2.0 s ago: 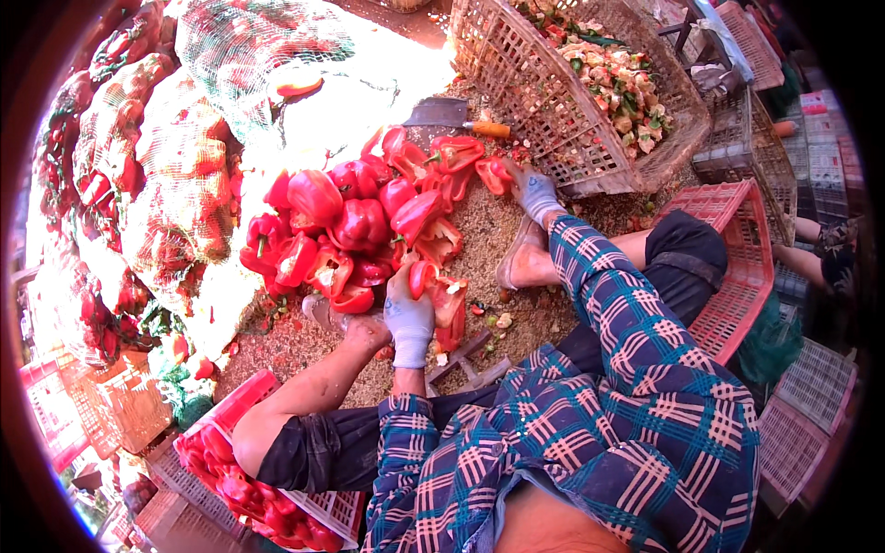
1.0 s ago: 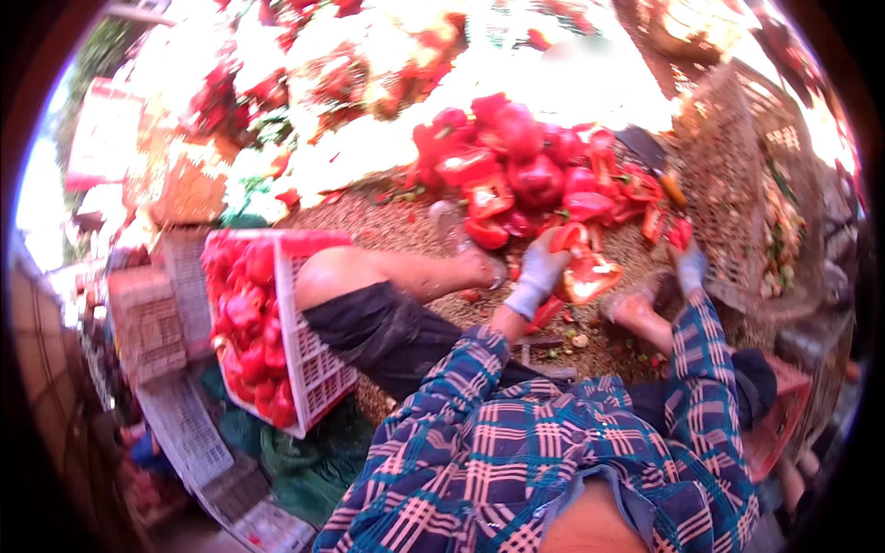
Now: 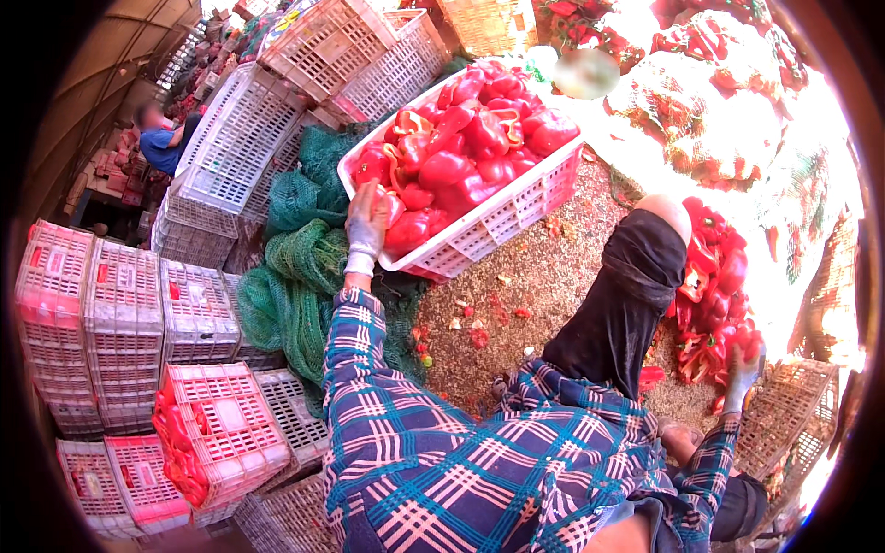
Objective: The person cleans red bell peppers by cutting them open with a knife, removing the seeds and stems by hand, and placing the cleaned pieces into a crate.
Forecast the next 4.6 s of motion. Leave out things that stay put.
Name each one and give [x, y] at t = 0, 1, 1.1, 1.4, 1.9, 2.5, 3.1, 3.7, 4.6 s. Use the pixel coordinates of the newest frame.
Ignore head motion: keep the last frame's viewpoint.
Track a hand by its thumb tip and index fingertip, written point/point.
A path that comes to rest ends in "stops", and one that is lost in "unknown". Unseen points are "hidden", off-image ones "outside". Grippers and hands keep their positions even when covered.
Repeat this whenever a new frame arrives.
red bell pepper piece: [386, 207] [369, 219] [372, 213] stops
red bell pepper piece: [747, 346] [444, 188] [448, 183] [466, 191] hidden hidden hidden hidden hidden
split red bell pepper: [693, 360] [693, 360] [693, 360] [693, 360] [693, 360] [696, 358] [709, 336] [693, 376] [681, 312]
left hand: [389, 200]/[374, 180] [443, 196]/[423, 168] [447, 192]/[429, 164] [467, 202]/[462, 171] [464, 205]/[460, 174] [688, 193]/[684, 169] [709, 345]/[722, 317] [686, 375]/[706, 364] [686, 313]/[687, 297]
right hand: [741, 346]/[759, 338] [446, 223]/[459, 198] [452, 211]/[466, 188] [483, 141]/[489, 120] [762, 312]/[774, 308] [720, 348]/[725, 321] [723, 342]/[740, 317] [710, 385]/[717, 380] [704, 370]/[711, 377]

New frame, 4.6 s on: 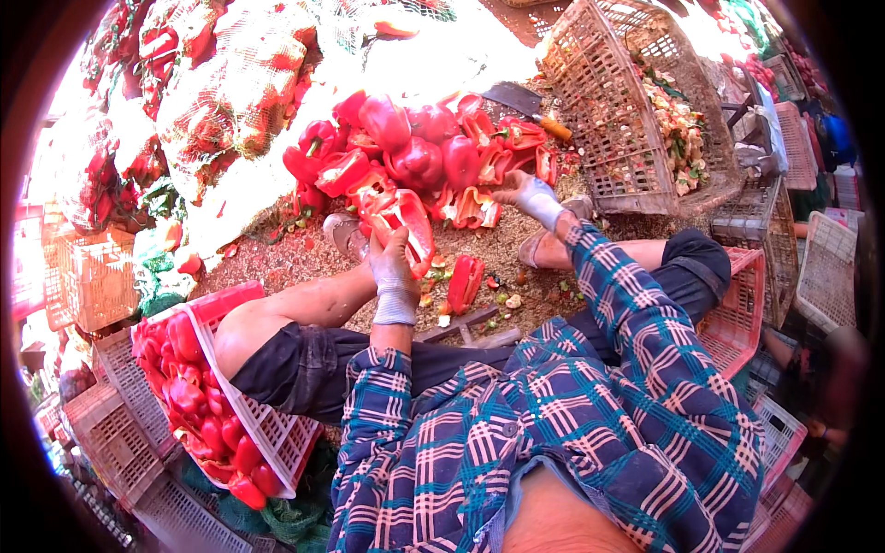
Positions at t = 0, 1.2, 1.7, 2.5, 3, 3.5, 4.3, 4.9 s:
split red bell pepper: [401, 225] [393, 224] [388, 229] [390, 222] [244, 269] [162, 507] [227, 447] [198, 439]
red bell pepper half: [474, 207] [408, 162] [421, 201] [417, 206] [284, 221] [162, 507] [232, 445] hidden
left hand: [401, 229]/[386, 213] [381, 216]/[397, 199] [386, 219]/[398, 201] [400, 215]/[386, 202] [256, 256]/[227, 237] [163, 523]/[151, 533] [201, 454]/[193, 455] [188, 449]/[177, 444]
right hand: [493, 193]/[511, 175] [411, 151]/[405, 144] [418, 198]/[429, 174] [430, 257]/[420, 238] [560, 89]/[557, 83] [535, 106]/[530, 103] [454, 143]/[450, 136] [481, 234]/[488, 209]

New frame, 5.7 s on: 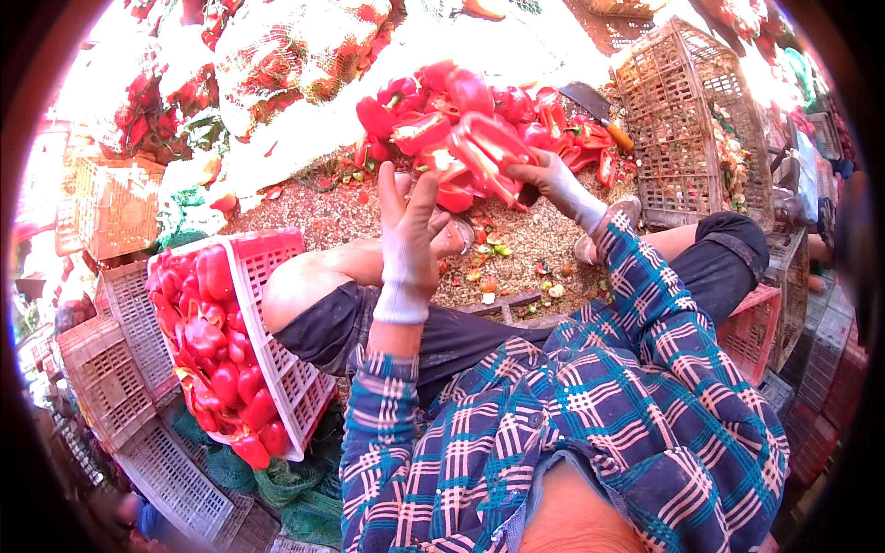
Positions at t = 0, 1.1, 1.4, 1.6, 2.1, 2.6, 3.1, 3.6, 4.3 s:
long red bell pepper half: [491, 155] [352, 183] [350, 183] [353, 188] [380, 171] [431, 182] [476, 181] [217, 237] [206, 418]
red bell pepper half: [420, 133] [420, 133] [419, 129] [420, 153] [403, 161] [456, 181] [502, 200] [262, 232] [208, 414]
left hand: [421, 179]/[400, 165] [313, 202]/[336, 170] [323, 199]/[334, 176] [335, 191]/[334, 176] [423, 184]/[398, 147] [439, 202]/[418, 161] [475, 194]/[455, 156] [254, 263]/[182, 251] [220, 412]/[198, 413]
right hand: [507, 161]/[501, 158] [440, 179]/[434, 176] [442, 167]/[434, 164] [457, 158]/[435, 131] [430, 173]/[411, 128] [463, 187]/[461, 144] [501, 121]/[528, 102] [627, 43]/[631, 30] [585, 69]/[582, 57]

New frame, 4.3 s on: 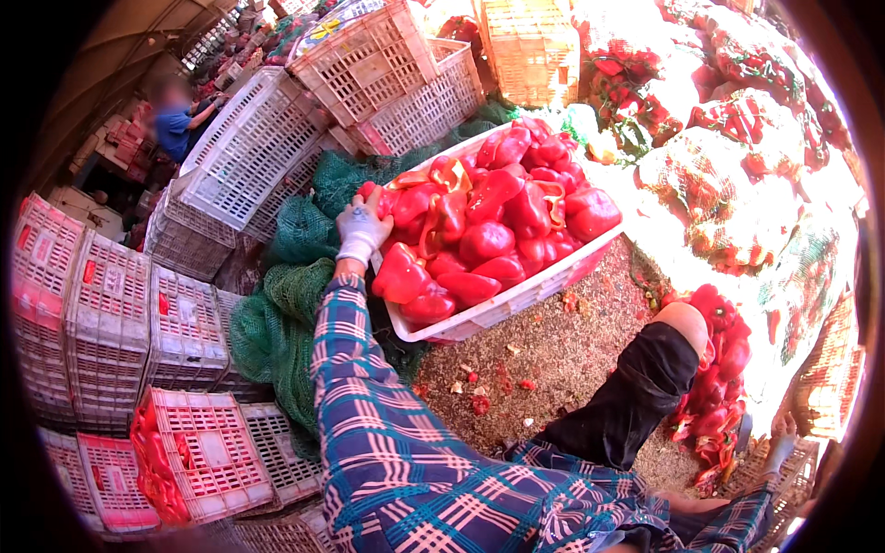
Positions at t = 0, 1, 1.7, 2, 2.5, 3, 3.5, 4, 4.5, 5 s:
long red bell pepper half: [375, 200] [389, 217] [390, 196] hidden hidden hidden hidden hidden hidden hidden
red bell pepper half: [387, 205] [394, 224] hidden hidden hidden hidden hidden hidden hidden hidden
cut-open red bell pepper: hidden hidden [709, 336] [709, 336] [714, 345] [795, 378] [731, 421] [706, 388] [700, 369] [718, 372]
left hand: [390, 218]/[375, 189] [386, 207]/[376, 189] [373, 200]/[361, 183] [336, 201]/[327, 184] [434, 158]/[421, 140] [746, 373]/[758, 341] [690, 420]/[706, 404] [673, 397]/[669, 374] [669, 380]/[662, 375] [696, 358]/[691, 349]
right hand: [767, 416]/[772, 409] [733, 393]/[735, 387] [720, 423]/[726, 423] [705, 348]/[715, 328] [686, 350]/[690, 344] [744, 366]/[757, 353] [735, 396]/[748, 386] [762, 418]/[792, 414] [731, 359]/[751, 357] [735, 375]/[741, 360]

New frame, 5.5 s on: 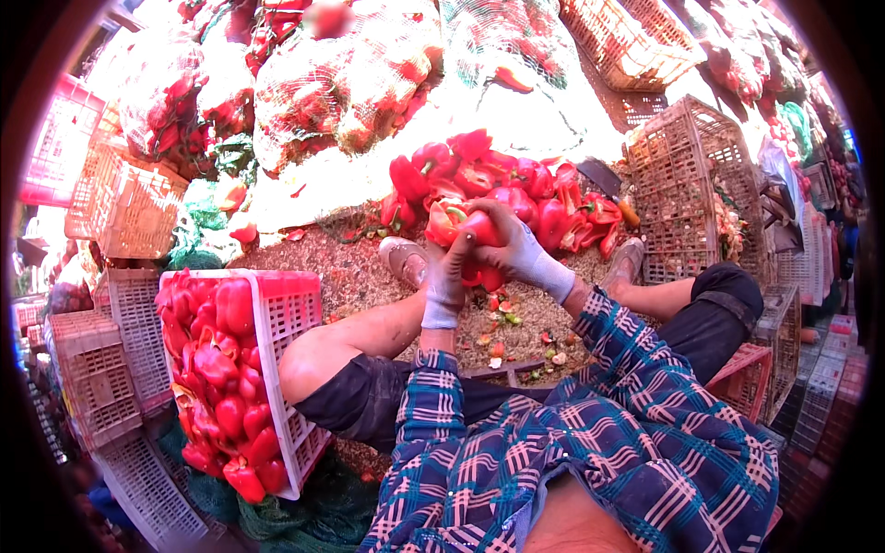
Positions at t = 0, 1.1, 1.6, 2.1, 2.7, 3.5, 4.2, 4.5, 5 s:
cut-open red bell pepper: [473, 265] [411, 278] [124, 466] [184, 365] hidden hidden hidden hidden hidden
red bell pepper with stem: [465, 227] [521, 187] [485, 225] [468, 244] [315, 302] [415, 264] [465, 262] [462, 259] [555, 294]
left hand: [464, 234]/[457, 214] [385, 245]/[393, 229] [127, 467]/[118, 455] [192, 346]/[178, 352] [227, 336]/[256, 287] [418, 267]/[383, 228] [454, 265]/[436, 229] [443, 261]/[427, 227] [479, 288]/[520, 253]
right hand: [473, 253]/[474, 204] [550, 168]/[511, 152] [509, 199]/[488, 194] [484, 214]/[464, 209] [353, 244]/[330, 184] [433, 255]/[425, 209] [471, 246]/[472, 221] [482, 188]/[489, 184] [728, 142]/[738, 144]

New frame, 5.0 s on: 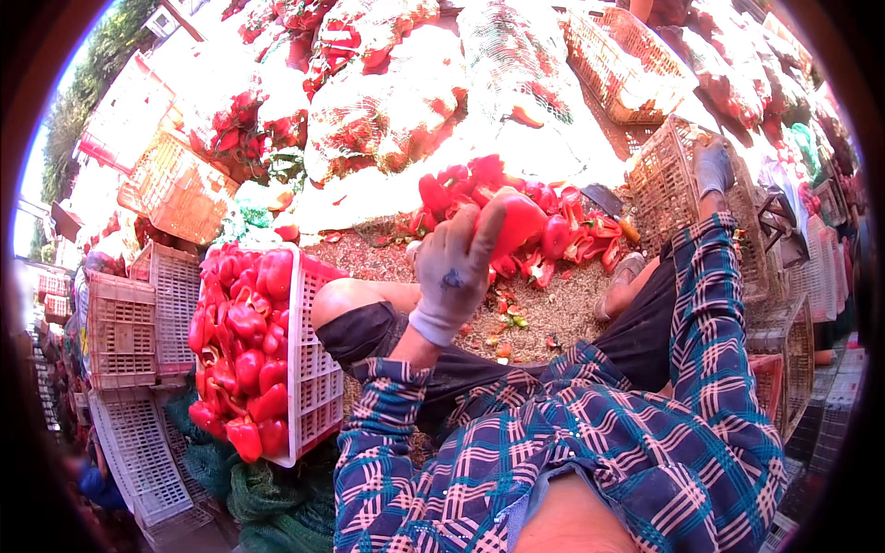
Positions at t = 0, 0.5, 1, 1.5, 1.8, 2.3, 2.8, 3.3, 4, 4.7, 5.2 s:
red bell pepper with stem: [512, 221] [236, 274] [204, 289] [222, 265] [243, 265] stops
glossy red bell pepper: hidden [513, 223] [513, 223] [513, 223] [513, 223] [523, 223] [500, 188] [470, 217] [491, 247] [469, 260] [472, 254]
red bell pepper piece: hidden hidden hidden hidden hidden hidden hidden hidden [495, 217] [495, 217] [517, 216]
left hand: [471, 250]/[492, 205] [279, 280]/[237, 246] [243, 296]/[221, 266] [236, 261]/[223, 244] [252, 267]/[238, 248] [260, 246]/[240, 226] [495, 207]/[468, 152] [446, 205]/[459, 197] [483, 227]/[483, 217] [454, 240]/[458, 241] [460, 235]/[468, 232]
right hand: [700, 144]/[712, 145] [700, 137]/[707, 135] [639, 145]/[638, 136] [549, 198]/[544, 185] [545, 218]/[551, 200] [522, 217]/[545, 203] [517, 196]/[517, 172] [547, 221]/[552, 194] [540, 197]/[552, 183] [476, 234]/[484, 193] [525, 206]/[523, 190]

